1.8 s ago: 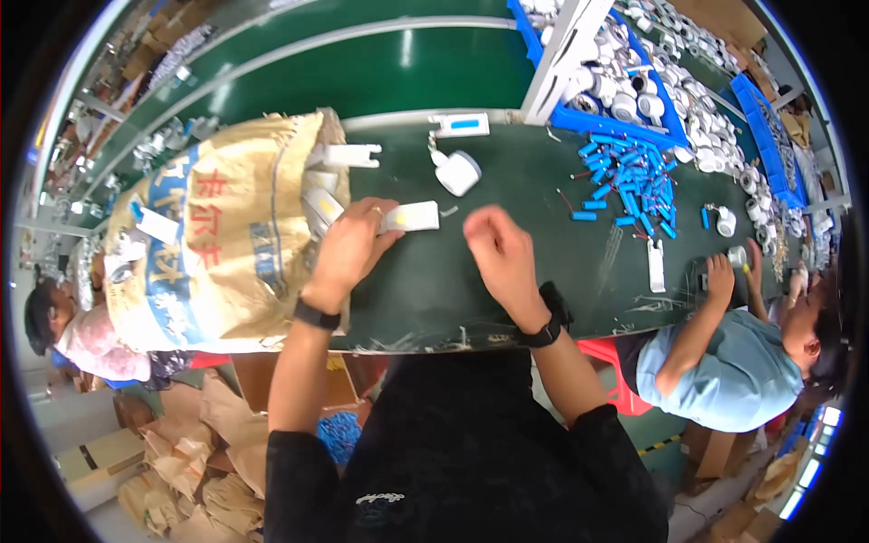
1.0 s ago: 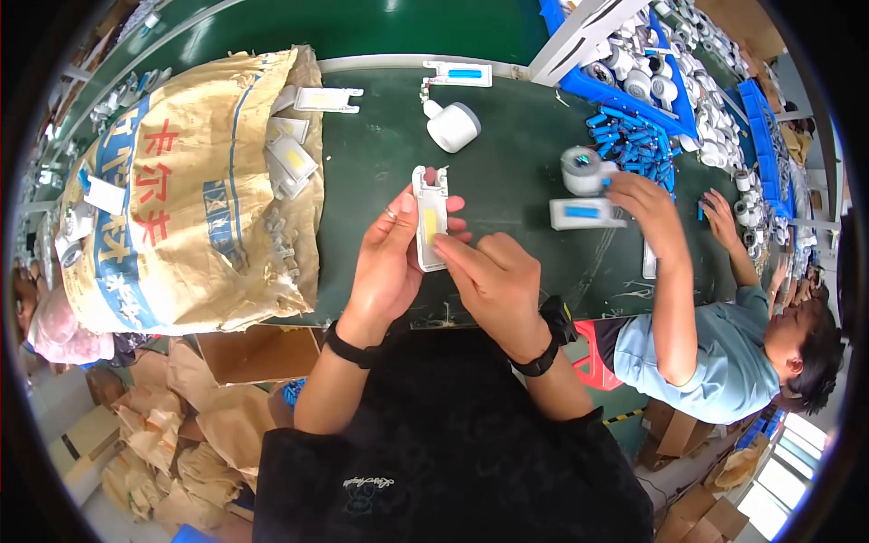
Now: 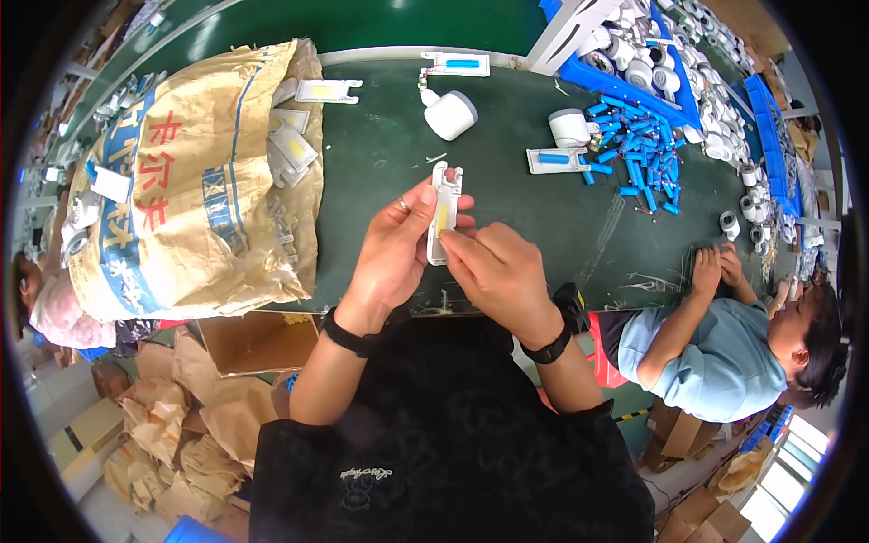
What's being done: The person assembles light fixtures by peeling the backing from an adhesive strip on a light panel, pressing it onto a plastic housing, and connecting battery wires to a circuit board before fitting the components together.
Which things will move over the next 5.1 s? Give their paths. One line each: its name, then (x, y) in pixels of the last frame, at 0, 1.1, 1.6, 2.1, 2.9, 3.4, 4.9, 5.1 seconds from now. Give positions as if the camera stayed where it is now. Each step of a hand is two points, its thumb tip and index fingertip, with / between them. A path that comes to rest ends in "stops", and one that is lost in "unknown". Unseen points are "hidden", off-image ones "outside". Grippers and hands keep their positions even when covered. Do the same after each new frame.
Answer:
white plastic housing: (444, 214) (655, 237) (655, 237) hidden hidden hidden hidden hidden
white plastic housing: (327, 91) (327, 91) (335, 94) (412, 191) (443, 228) (443, 229) (634, 257) (634, 257)
white plastic housing: hidden hidden hidden hidden hidden hidden (305, 144) (332, 124)
yellow adhesive backing strip: (443, 219) (583, 315) (477, 268) hidden hidden hidden hidden hidden
yellow adhesive backing strip: (323, 91) hidden hidden (413, 194) (443, 232) (443, 234) (499, 284) hidden
yellow adhesive backing strip: hidden hidden hidden hidden hidden hidden (304, 146) (334, 128)
left hand: (425, 184)/(453, 174) (578, 222)/(581, 199) (327, 113)/(328, 78) (434, 186)/(424, 164) (422, 199)/(460, 213) (420, 204)/(457, 213) (272, 146)/(306, 108) (315, 134)/(306, 106)
right hand: (452, 246)/(447, 239) (597, 310)/(593, 312) (482, 218)/(481, 262) (482, 234)/(471, 222) (452, 264)/(446, 252) (452, 265)/(446, 254) (492, 232)/(494, 265) (476, 241)/(466, 256)

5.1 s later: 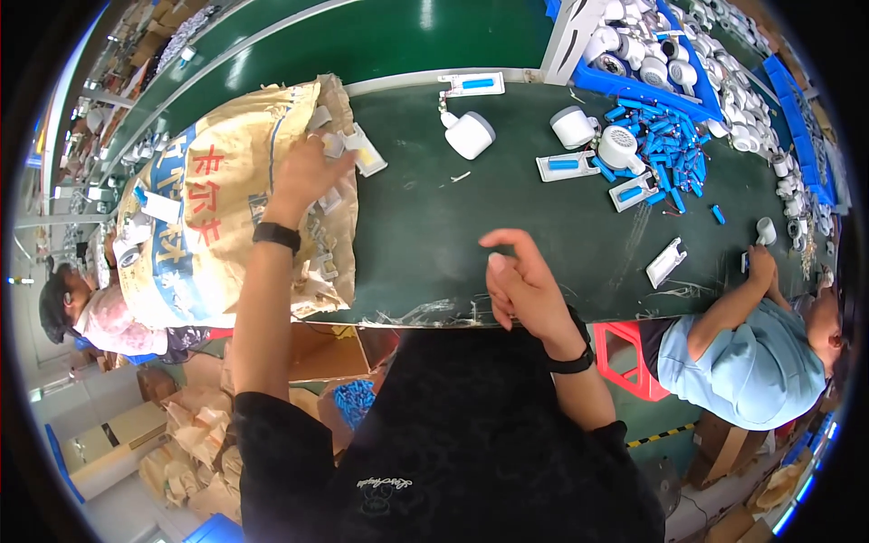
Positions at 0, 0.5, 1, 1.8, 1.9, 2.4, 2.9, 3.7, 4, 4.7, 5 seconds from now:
white plastic housing: hidden (360, 133) (451, 213) (448, 239) (449, 242) (453, 265) (538, 278) (673, 257) stops
white plastic housing: (363, 151) (387, 149) (393, 209) (393, 209) (393, 209) (393, 209) (393, 209) (396, 203) (429, 185) (434, 251) (433, 256)
yellow adhesive backing strip: hidden hidden (453, 222) (446, 249) (447, 252) (449, 273) (604, 296) (554, 319) hidden hidden hidden
yellow adhesive backing strip: (365, 155) (387, 155) hidden hidden hidden hidden hidden hidden hidden (436, 255) (436, 256)
left hand: (347, 161)/(337, 136) (384, 163)/(370, 149) (361, 207)/(388, 198) (427, 213)/(461, 200) (429, 215)/(461, 203) (428, 235)/(465, 219) (528, 244)/(546, 244) (394, 193)/(361, 183) (434, 201)/(414, 186) (398, 208)/(449, 196) (401, 209)/(451, 200)
right hand: (494, 254)/(486, 269) (443, 212)/(448, 198) (458, 258)/(453, 248) (460, 281)/(449, 270) (458, 281)/(448, 270) (459, 302)/(453, 298) (614, 308)/(613, 299) (563, 274)/(555, 308) (505, 248)/(496, 255) (451, 282)/(435, 271) (452, 283)/(436, 276)

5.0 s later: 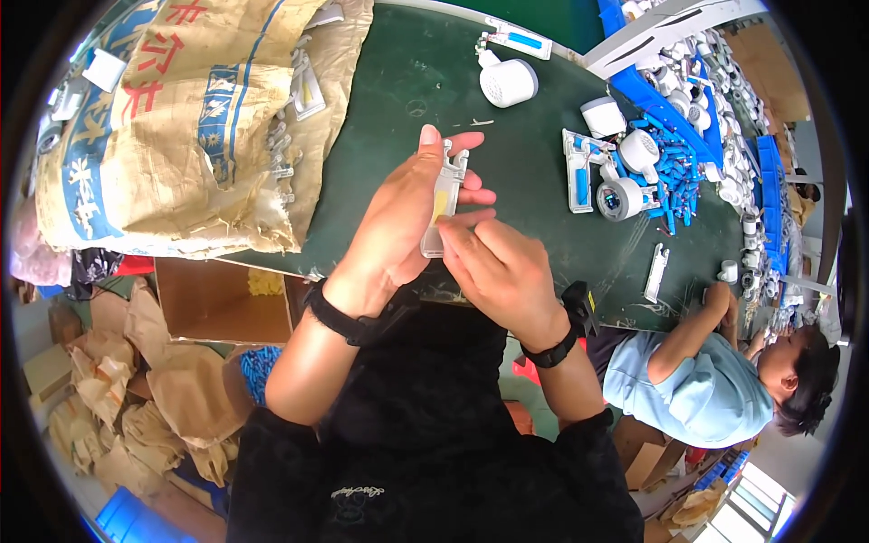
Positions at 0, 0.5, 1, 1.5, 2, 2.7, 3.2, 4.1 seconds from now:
white plastic housing: (444, 201) (577, 245) (645, 265) stops
white plastic housing: hidden hidden hidden (319, 93) (424, 64) (468, 189) (478, 220) (678, 260)
white plastic housing: hidden hidden hidden hidden (380, 96) (359, 93) stops
yellow adhesive backing strip: (441, 204) (633, 297) (611, 335) hidden hidden hidden hidden hidden
yellow adhesive backing strip: hidden hidden hidden hidden hidden (480, 176) (583, 186) (557, 304)
left hand: (427, 128)/(478, 143) (580, 192)/(583, 202) (599, 229)/(603, 221) (292, 104)/(324, 81) (453, 43)/(451, 25) (461, 124)/(510, 140) (520, 168)/(529, 194) (393, 55)/(413, 38)
right hand: (454, 243)/(443, 227) (646, 286)/(637, 290) (641, 307)/(613, 327) (498, 237)/(481, 237) (530, 202)/(526, 183) (484, 220)/(480, 203) (593, 204)/(598, 192) (571, 268)/(560, 292)

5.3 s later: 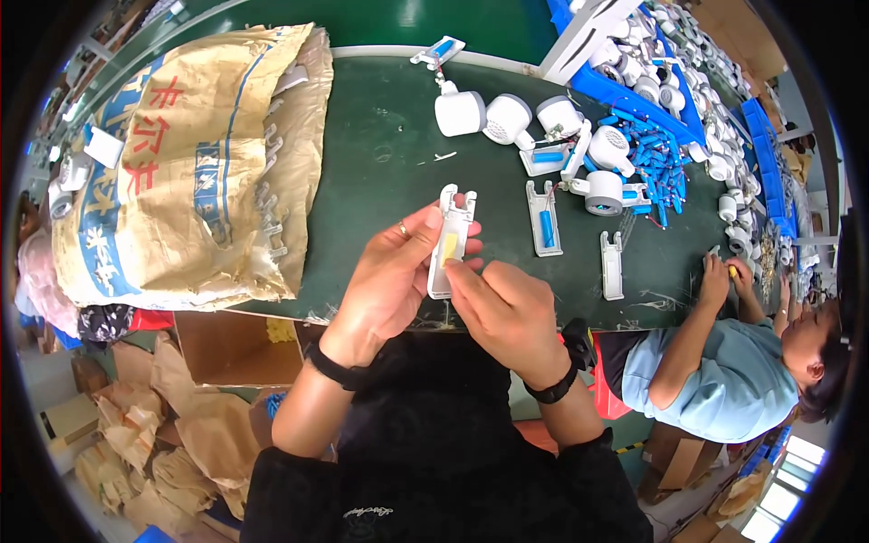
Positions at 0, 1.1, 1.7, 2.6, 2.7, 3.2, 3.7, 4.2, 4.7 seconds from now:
white plastic housing: (451, 242) hidden (612, 265) stops
white plastic housing: hidden hidden hidden hidden hidden hidden (295, 91) (402, 203) (428, 239)
yellow adhesive backing strip: (449, 247) (623, 343) hidden hidden hidden hidden hidden hidden hidden
yellow adhesive backing strip: hidden hidden hidden hidden hidden hidden hidden (403, 208) (427, 258)
left hand: (429, 207)/(461, 201) (639, 249)/(639, 229) (254, 154)/(246, 139) (244, 91)/(237, 75) (235, 89)/(229, 72) (296, 124)/(312, 109) (318, 99)/(320, 82) (417, 258)/(452, 228) (399, 191)/(455, 169)
right hand: (457, 282)/(447, 267) (635, 342)/(633, 343) (447, 165)/(449, 201) (376, 164)/(389, 175) (368, 166)/(382, 177) (404, 153)/(415, 163) (435, 133)/(431, 152) (410, 173)/(399, 206) (422, 229)/(425, 255)

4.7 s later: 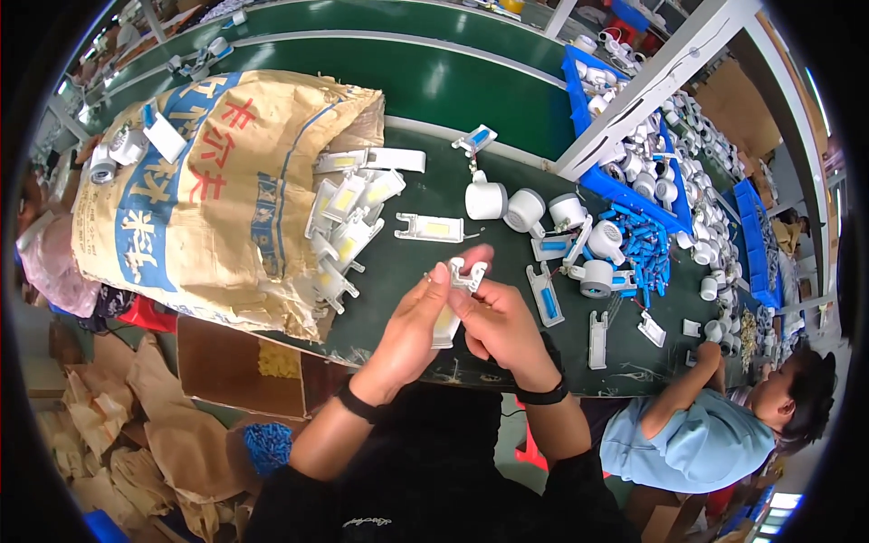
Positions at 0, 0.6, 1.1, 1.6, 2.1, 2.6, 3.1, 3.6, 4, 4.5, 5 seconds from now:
white plastic housing: (452, 304) (435, 295) (454, 313) (490, 323) (508, 341) (578, 346) (637, 352) stops
white plastic housing: (430, 228) (430, 228) (430, 228) (430, 228) (430, 228) (430, 228) (430, 228) (431, 234) (492, 289) (475, 297) (479, 304)
yellow adhesive backing strip: (448, 319) (435, 305) (452, 321) (484, 329) (498, 341) (591, 413) (593, 449) hidden hidden hidden hidden
yellow adhesive backing strip: (436, 228) (436, 228) (436, 228) hidden hidden hidden hidden (438, 236) (500, 296) (473, 305) (473, 315)
left hand: (437, 263)/(478, 250) (412, 259)/(448, 243) (438, 270)/(477, 268) (474, 279)/(507, 281) (498, 290)/(525, 300) (574, 308)/(579, 309) (618, 321)/(622, 299) (417, 243)/(424, 219) (476, 300)/(437, 226) (454, 276)/(475, 261) (463, 287)/(483, 275)
right hand: (446, 295)/(444, 317) (449, 334)/(439, 320) (475, 316)/(476, 305) (487, 362)/(484, 347) (499, 367)/(499, 357) (604, 414)/(596, 414) (608, 433)/(597, 443) (527, 325)/(516, 327) (516, 297)/(503, 303) (482, 343)/(485, 326) (476, 344)/(472, 330)

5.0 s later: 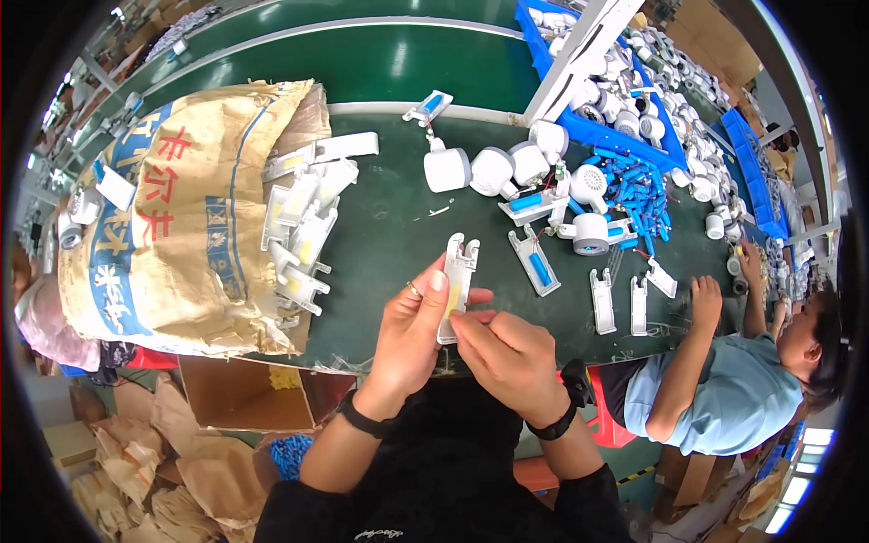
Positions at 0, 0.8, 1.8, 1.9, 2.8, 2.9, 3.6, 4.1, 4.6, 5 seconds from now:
white plastic housing: (456, 288) (578, 308) (642, 300) stops
white plastic housing: (348, 147) (348, 147) (348, 147) (348, 147) (360, 148) (364, 128) (436, 270) (476, 319) (453, 293) (450, 297)
yellow adhesive backing strip: (452, 301) (611, 343) (612, 396) (597, 392) hidden hidden hidden hidden hidden hidden
yellow adhesive backing strip: hidden hidden hidden hidden hidden hidden hidden (467, 333) (453, 305) (448, 306)
left hand: (437, 270)/(462, 251) (571, 295)/(566, 283) (615, 322)/(625, 272) (601, 337)/(613, 285) (360, 160)/(359, 138) (363, 139)/(364, 117) (417, 274)/(417, 213) (447, 271)/(504, 260) (423, 255)/(460, 229) (426, 255)/(463, 237)
right hand: (464, 331)/(454, 317) (613, 351)/(614, 347) (628, 375)/(610, 387) (623, 362)/(594, 381) (511, 314)/(480, 339) (508, 297)/(479, 312) (478, 287)/(453, 285) (472, 305)/(478, 298) (467, 337)/(461, 321) (461, 342)/(453, 328)

